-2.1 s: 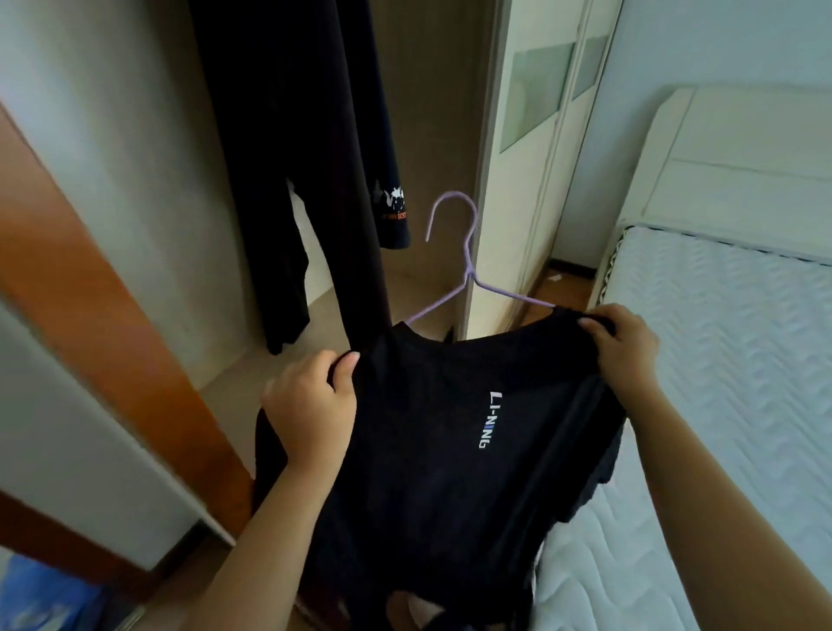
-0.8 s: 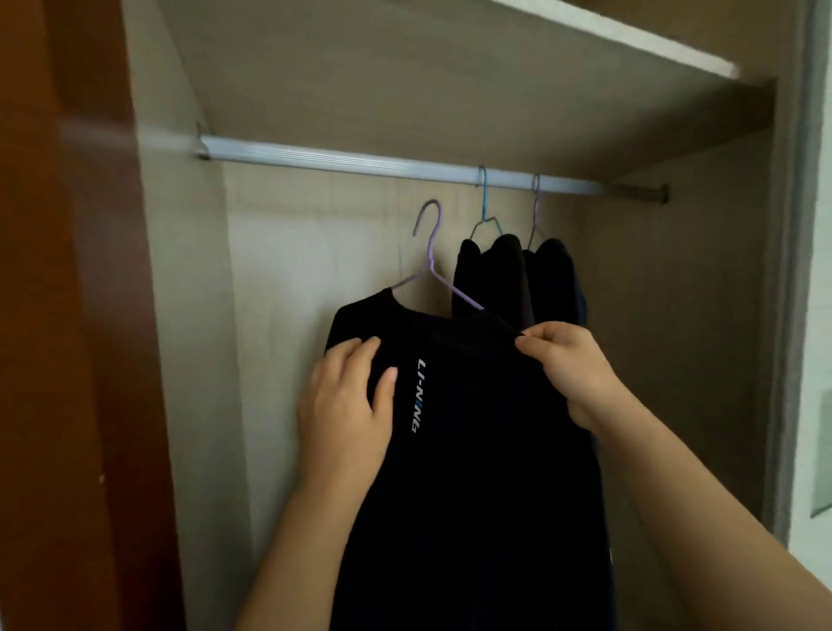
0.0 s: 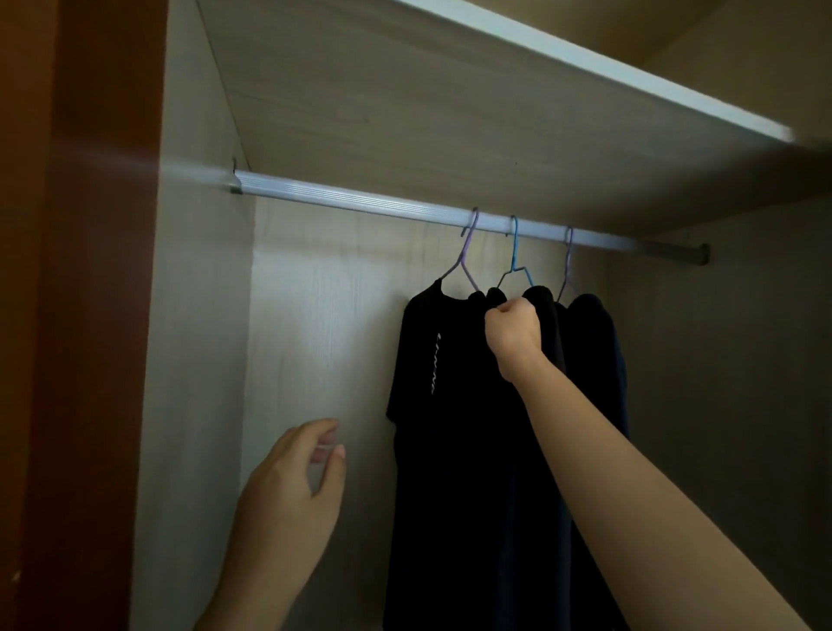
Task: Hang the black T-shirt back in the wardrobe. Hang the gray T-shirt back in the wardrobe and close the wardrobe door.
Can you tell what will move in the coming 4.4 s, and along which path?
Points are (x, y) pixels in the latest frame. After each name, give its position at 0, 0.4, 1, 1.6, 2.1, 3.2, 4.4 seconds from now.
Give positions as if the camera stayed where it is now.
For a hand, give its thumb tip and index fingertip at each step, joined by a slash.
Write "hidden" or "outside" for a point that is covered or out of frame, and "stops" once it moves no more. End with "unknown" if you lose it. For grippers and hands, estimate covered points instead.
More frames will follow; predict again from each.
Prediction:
black T-shirt on purple hanger: (455, 462) (479, 466) (496, 494) stops
left hand: (341, 449)/(344, 422) (355, 452)/(363, 428) outside/(444, 595) outside unknown
right hand: (495, 314)/(501, 318) (508, 331)/(508, 318) (520, 552)/(517, 535) unknown

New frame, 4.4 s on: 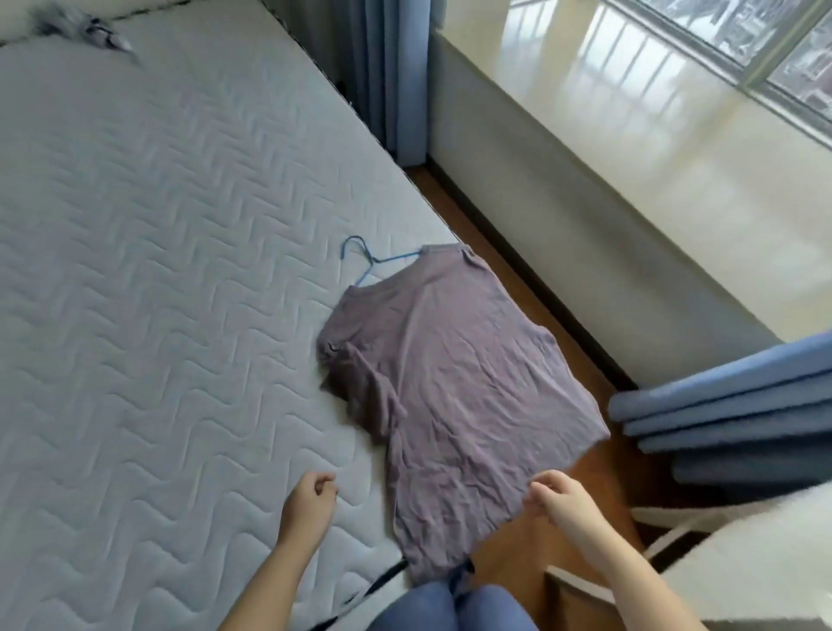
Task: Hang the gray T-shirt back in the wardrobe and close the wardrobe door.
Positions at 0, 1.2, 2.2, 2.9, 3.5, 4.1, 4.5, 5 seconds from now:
gray T-shirt on blue hanger: (455, 390) (445, 352) (485, 448) outside outside outside hidden hidden
left hand: (330, 487)/(337, 483) (341, 322)/(331, 329) (357, 460)/(355, 487) outside unknown
right hand: (537, 491)/(529, 492) (444, 257)/(449, 256) (543, 361)/(544, 359) outside outside unknown

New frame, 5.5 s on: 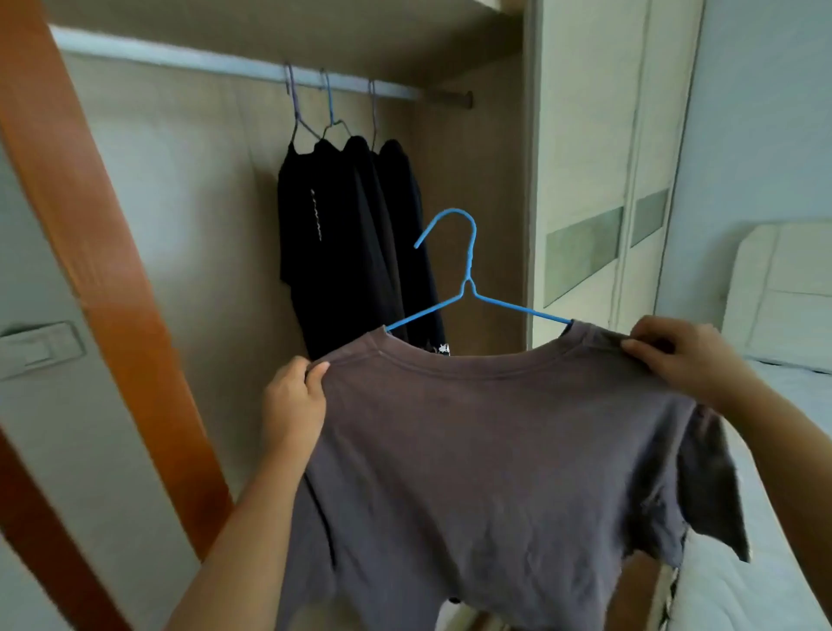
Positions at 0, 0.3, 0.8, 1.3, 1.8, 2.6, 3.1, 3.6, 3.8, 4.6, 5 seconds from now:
black T-shirt on purple hanger: (331, 260) (331, 260) (331, 260) (331, 260) (331, 260) (331, 260) (331, 260) (331, 260) (331, 260) (359, 232) (375, 259)
gray T-shirt on blue hanger: (487, 481) (482, 437) (458, 414) (331, 372) (268, 301) (266, 291) (259, 302) (291, 254) (302, 254) (297, 266) (310, 276)
left hand: (316, 360)/(309, 381) (306, 315)/(299, 331) (306, 303)/(289, 286) (175, 216)/(185, 184) (131, 182)/outside (122, 175)/outside (138, 194)/outside (270, 180)/(216, 149) (280, 166)/(254, 150) (295, 164)/(281, 176) (314, 186)/(287, 151)
right hand: (625, 342)/(628, 351) (601, 300)/(605, 323) (555, 276)/(545, 300) (380, 230)/(365, 253) (294, 170)/(296, 193) (262, 152)/(258, 178) (243, 192)/(258, 187) (356, 188)/(357, 171) (332, 166)/(342, 157) (333, 153)/(340, 173) (365, 160)/(370, 150)

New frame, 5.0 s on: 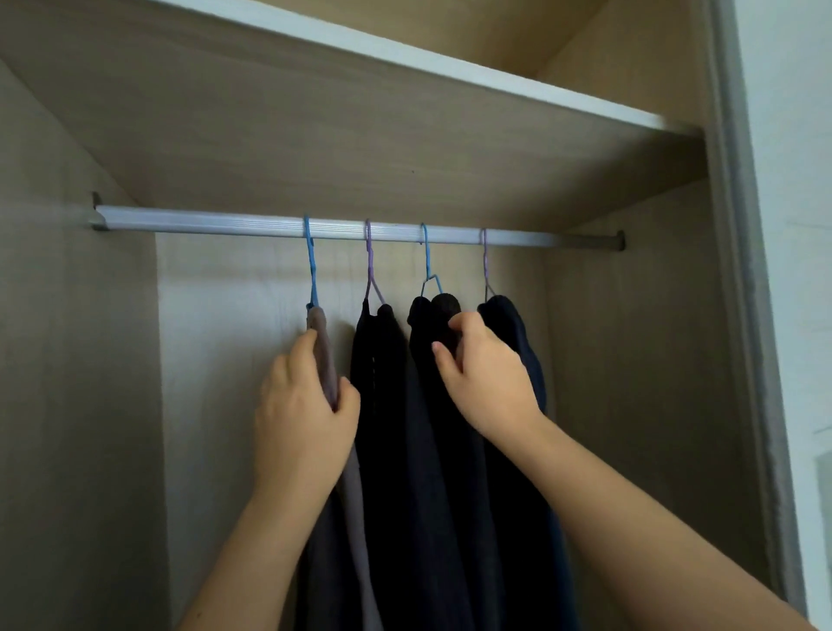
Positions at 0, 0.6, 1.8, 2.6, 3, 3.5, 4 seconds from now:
gray T-shirt on blue hanger: (341, 501) (347, 545) (354, 495) (354, 495) (354, 495) (354, 495) hidden
white sliding wardrobe door: (799, 299) (799, 299) outside (794, 578) outside hidden hidden
left hand: (344, 376)/(313, 327) (374, 440)/(338, 366) (613, 559)/(575, 498) outside outside unknown
right hand: (431, 336)/(447, 319) (513, 411)/(532, 427) (758, 513)/(812, 516) (644, 579)/(713, 574) outside/(602, 617) outside outside

